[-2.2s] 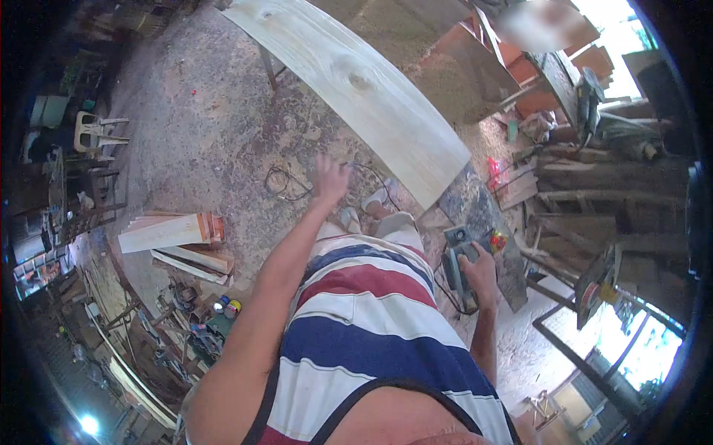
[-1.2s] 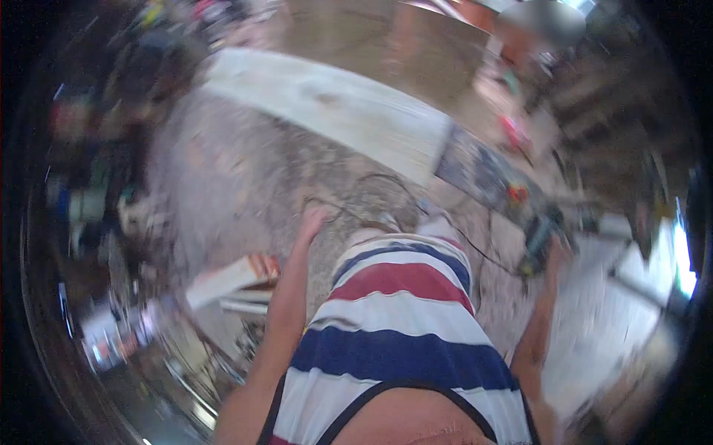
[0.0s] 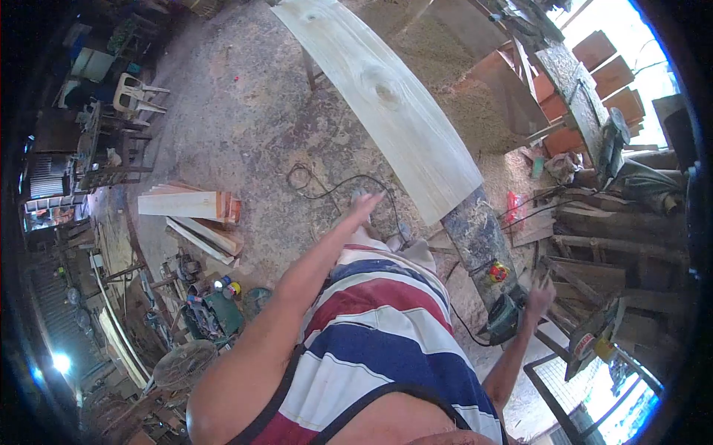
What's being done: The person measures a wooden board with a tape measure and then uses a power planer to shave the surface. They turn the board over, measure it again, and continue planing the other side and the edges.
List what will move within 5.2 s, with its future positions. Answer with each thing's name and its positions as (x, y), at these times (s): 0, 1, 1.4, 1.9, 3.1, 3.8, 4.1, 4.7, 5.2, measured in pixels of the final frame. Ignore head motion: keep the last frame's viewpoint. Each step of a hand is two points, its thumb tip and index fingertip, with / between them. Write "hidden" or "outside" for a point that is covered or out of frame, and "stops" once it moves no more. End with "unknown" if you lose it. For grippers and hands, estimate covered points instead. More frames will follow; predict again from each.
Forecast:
long pale wooden board: (384, 95) (327, 128) (317, 125) (320, 111) (352, 63) (348, 58) (354, 60) (371, 82) (369, 82)
left hand: (381, 196)/(378, 201) (326, 214)/(329, 218) (296, 218)/(297, 222) (289, 203)/(292, 217) (392, 101)/(375, 103) (389, 81)/(378, 88) (381, 68)/(369, 80) (411, 132)/(404, 132) (458, 375)/(470, 371)
right hand: (534, 279)/(544, 277) (370, 230)/(376, 228) (334, 229)/(349, 233) (333, 222)/(333, 222) (431, 195)/(446, 175) (422, 181)/(436, 157) (420, 157)/(433, 136) (503, 251)/(519, 241) (511, 320)/(513, 321)

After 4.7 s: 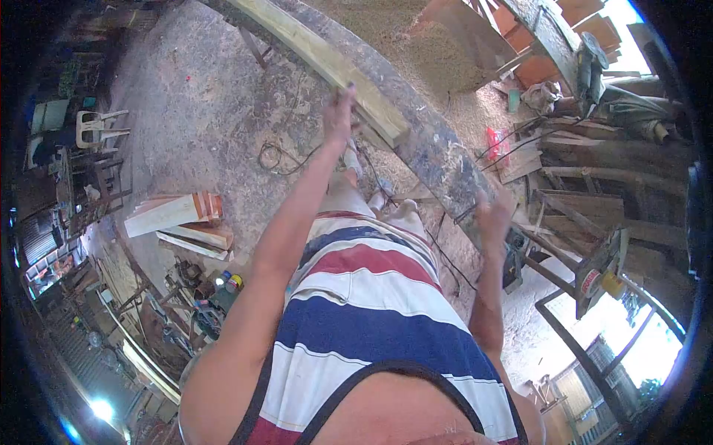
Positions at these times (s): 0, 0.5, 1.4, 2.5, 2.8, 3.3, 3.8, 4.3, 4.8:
gray-teal power planer: (513, 258) (505, 255) (499, 262) (381, 123) (305, 60) (413, 161) (248, 24) (421, 159) (298, 43)
black power cord: (284, 167) (284, 167) (388, 274) (346, 212) (313, 171) (340, 210) (247, 167) (341, 204) (289, 152)
left hand: (350, 88)/(348, 89) (418, 360)/(431, 356) (432, 309)/(438, 294) (301, 252)/(310, 261) (270, 236)/(286, 245) (281, 216)/(292, 227) (247, 205)/(266, 213) (285, 207)/(292, 221) (254, 187)/(272, 200)
right hand: (482, 195)/(499, 182) (508, 264)/(511, 264) (522, 279)/(512, 273) (364, 132)/(367, 110) (287, 52)/(294, 38) (405, 179)/(411, 157) (234, 4)/outside (414, 171)/(418, 149) (274, 41)/(279, 26)

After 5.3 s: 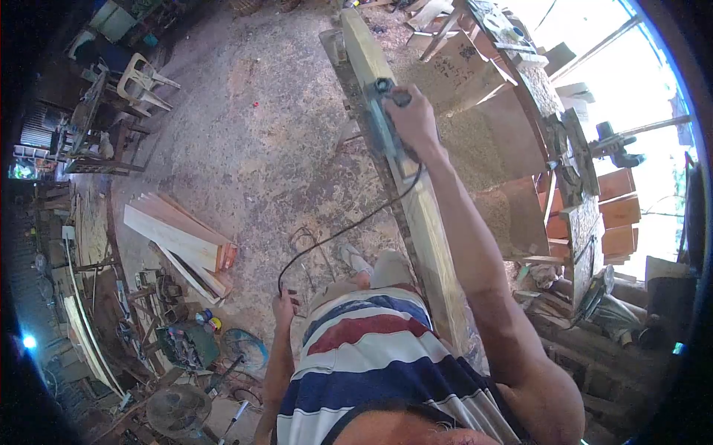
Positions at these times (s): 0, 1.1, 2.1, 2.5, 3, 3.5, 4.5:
gray-teal power planer: (391, 117) (380, 58) (427, 176) (442, 229) (378, 74) (396, 112) (433, 205)
black power cord: (334, 236) (283, 187) (319, 240) (334, 261) (300, 184) (319, 214) (355, 269)
left hand: (284, 285)/(296, 294) (265, 182)/(271, 203) unknown
right hand: (386, 102)/(397, 92) (374, 60)/(383, 50) unknown

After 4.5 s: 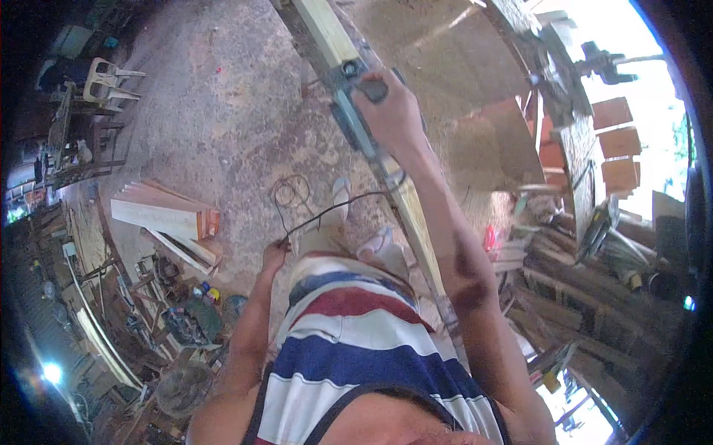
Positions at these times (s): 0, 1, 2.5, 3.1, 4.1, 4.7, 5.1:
gray-teal power planer: (365, 106) (446, 339) hidden (450, 288) hidden (388, 129) outside
black power cord: (329, 209) (334, 267) hidden (351, 268) hidden (301, 169) (283, 99)
left hand: (288, 240)/(288, 244) (428, 321)/(431, 311) unknown
right hand: (357, 97)/(369, 77) (436, 350)/(450, 327) unknown

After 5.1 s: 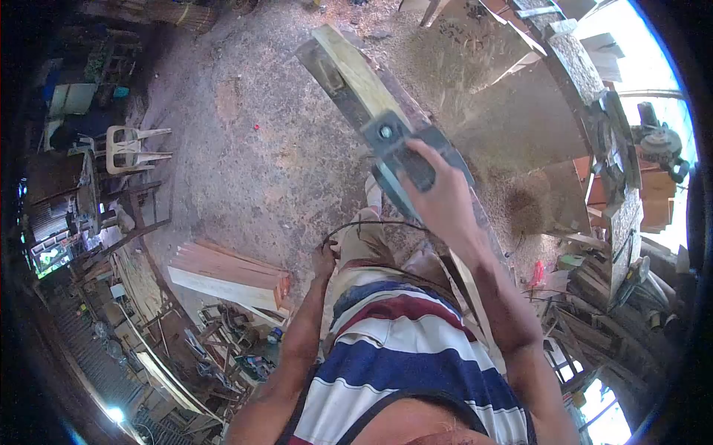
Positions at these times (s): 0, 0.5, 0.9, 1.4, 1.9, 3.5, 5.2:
gray-teal power planer: (412, 165) (322, 38) (432, 209) (327, 61) (361, 118) (343, 75) hidden
black power cord: (368, 222) (324, 151) (359, 224) (326, 193) (340, 186) (332, 172) hidden
left hand: (326, 240)/(335, 243) (291, 208)/(306, 214) (325, 228)/(330, 229) (311, 222)/(319, 225) (307, 232)/(319, 236) (302, 229)/(317, 233) unknown
right hand: (406, 177)/(413, 143) (297, 3)/(309, 4) (435, 228)/(440, 196) (306, 40)/(319, 26) (314, 62)/(320, 63) (319, 36)/(332, 35) unknown

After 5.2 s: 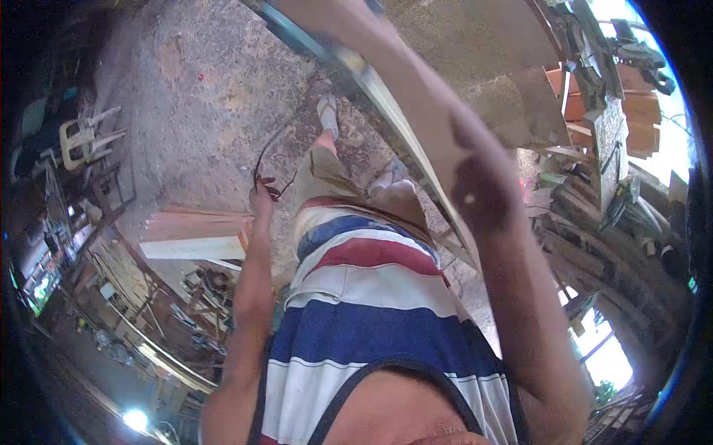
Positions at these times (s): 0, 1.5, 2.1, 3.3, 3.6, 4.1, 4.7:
gray-teal power planer: hidden hidden (502, 305) (463, 250) (501, 310) (503, 297) (464, 198)
black power cord: hidden hidden (417, 266) (349, 211) (412, 267) (399, 251) (344, 238)

